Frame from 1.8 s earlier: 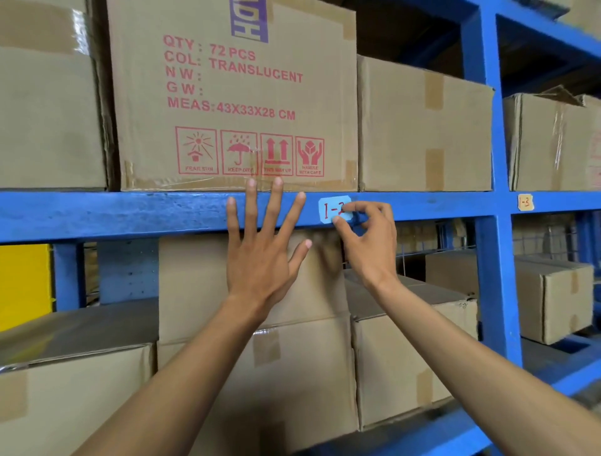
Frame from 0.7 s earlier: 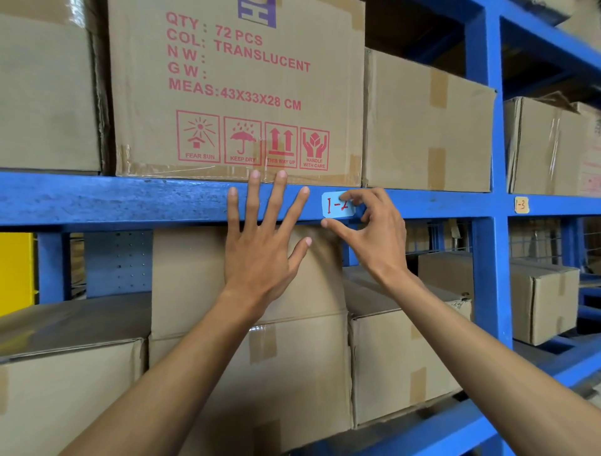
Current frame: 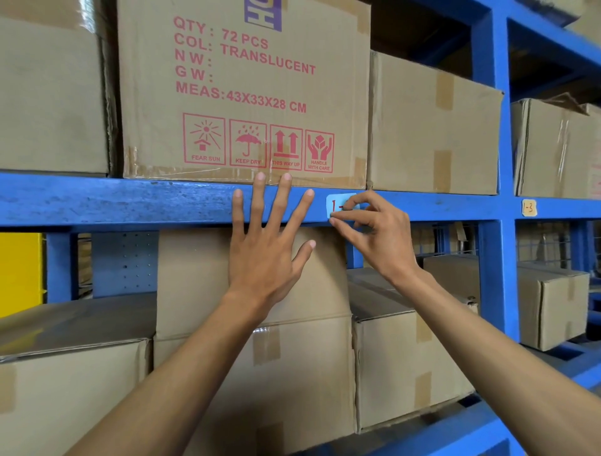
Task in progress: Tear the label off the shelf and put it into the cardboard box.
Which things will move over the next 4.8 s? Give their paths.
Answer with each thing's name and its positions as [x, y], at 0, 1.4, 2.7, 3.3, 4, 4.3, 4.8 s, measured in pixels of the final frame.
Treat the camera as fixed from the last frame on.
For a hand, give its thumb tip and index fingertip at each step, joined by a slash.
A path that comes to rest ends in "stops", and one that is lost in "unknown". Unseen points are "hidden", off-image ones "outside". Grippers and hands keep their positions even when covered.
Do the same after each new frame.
light blue 1-2 label: [342, 207] [363, 199] [503, 454] outside outside outside outside
left hand: [312, 237]/[307, 187] [312, 236]/[306, 187] [473, 450]/[458, 412] outside outside outside outside
right hand: [334, 218]/[335, 216] [380, 198]/[372, 200] outside outside outside outside outside

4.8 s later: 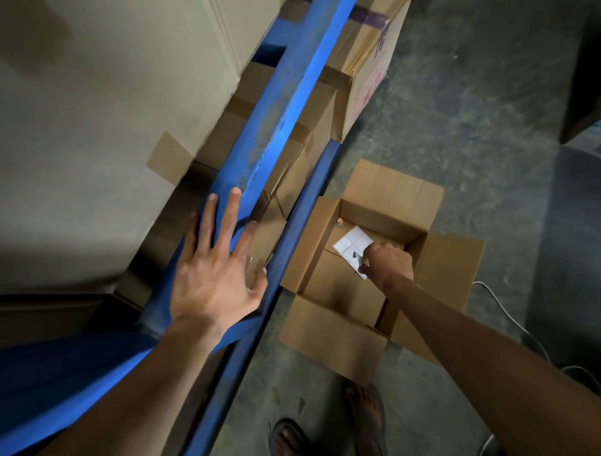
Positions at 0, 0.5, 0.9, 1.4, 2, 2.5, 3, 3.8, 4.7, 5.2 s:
light blue 1-2 label: [360, 259] [345, 277] stops
purple 1-4 label: hidden hidden hidden hidden hidden hidden hidden hidden [364, 284] [370, 270]
left hand: [257, 268]/[243, 223] [259, 267]/[242, 223] [276, 273]/[259, 213] unknown
right hand: [362, 262]/[368, 255] [368, 254]/[368, 252] [339, 259]/[337, 259] unknown

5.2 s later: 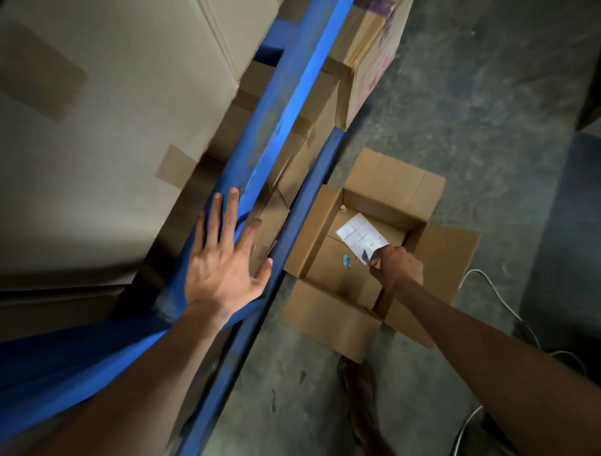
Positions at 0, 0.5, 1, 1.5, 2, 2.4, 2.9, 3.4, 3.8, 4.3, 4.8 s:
purple 1-4 label: [368, 258] [362, 261] [341, 249] stops
left hand: [265, 256]/[249, 219] [266, 255]/[248, 220] [268, 254]/[250, 220] [275, 268]/[262, 214] [159, 300]/[156, 213] unknown
right hand: [370, 258]/[374, 260] [369, 253]/[376, 254] [362, 250]/[368, 250] [349, 257]/[347, 252] [252, 214]/[264, 120] unknown

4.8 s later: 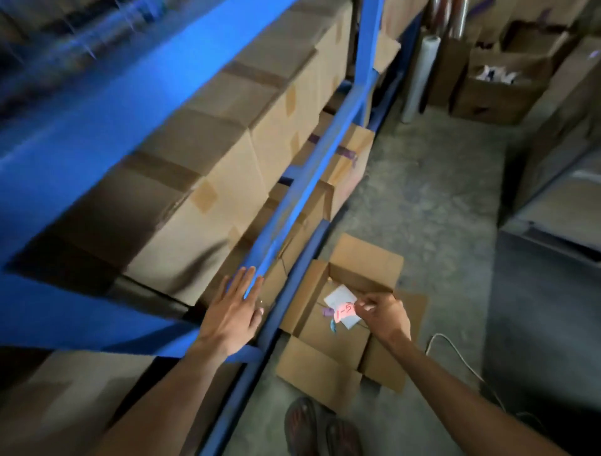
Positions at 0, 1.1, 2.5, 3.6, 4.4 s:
pink 1-5 label: [345, 311] [316, 324] stops
left hand: [259, 308]/[257, 275] [268, 289]/[268, 261] unknown
right hand: [357, 303]/[356, 304] [342, 301]/[343, 301] unknown

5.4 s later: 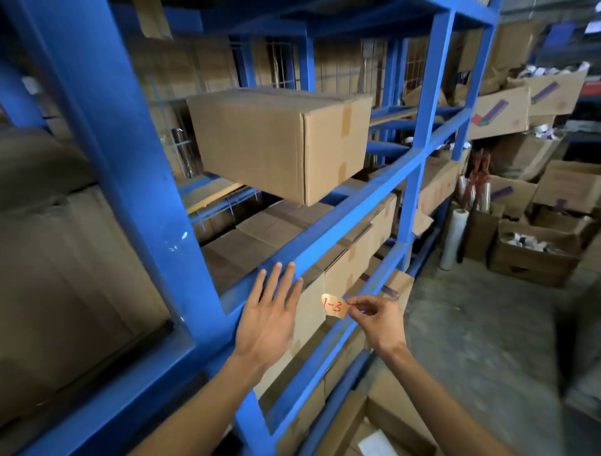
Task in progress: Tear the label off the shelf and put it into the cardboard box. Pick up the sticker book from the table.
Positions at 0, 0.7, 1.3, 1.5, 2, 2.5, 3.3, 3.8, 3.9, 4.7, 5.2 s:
pale orange 1-3 label: [334, 306] outside outside outside outside outside hidden hidden hidden hidden hidden
left hand: [287, 321]/[294, 281] [309, 410]/[316, 379] [319, 417]/[319, 389] [319, 417]/[318, 389] [321, 420]/[321, 388] outside/[399, 421] unknown
right hand: [348, 311]/[346, 305] [380, 447]/[378, 446] [390, 454]/[389, 455] [389, 450]/[389, 453] [373, 443]/[374, 445] outside/[458, 451] unknown

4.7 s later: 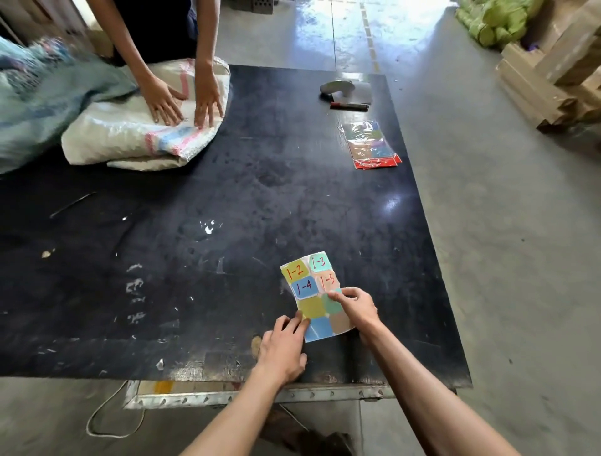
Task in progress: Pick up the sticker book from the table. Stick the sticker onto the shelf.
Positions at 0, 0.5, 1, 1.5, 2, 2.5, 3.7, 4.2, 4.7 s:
multicolored sticker sheet: [316, 295] [261, 270] outside hidden hidden hidden hidden hidden hidden
teal 1-3 sticker: [318, 261] [257, 229] outside hidden hidden hidden hidden hidden hidden
left hand: [304, 351]/[308, 313] [250, 284]/[230, 280] outside unknown
right hand: [329, 291]/[336, 294] [274, 259]/[273, 258] outside unknown

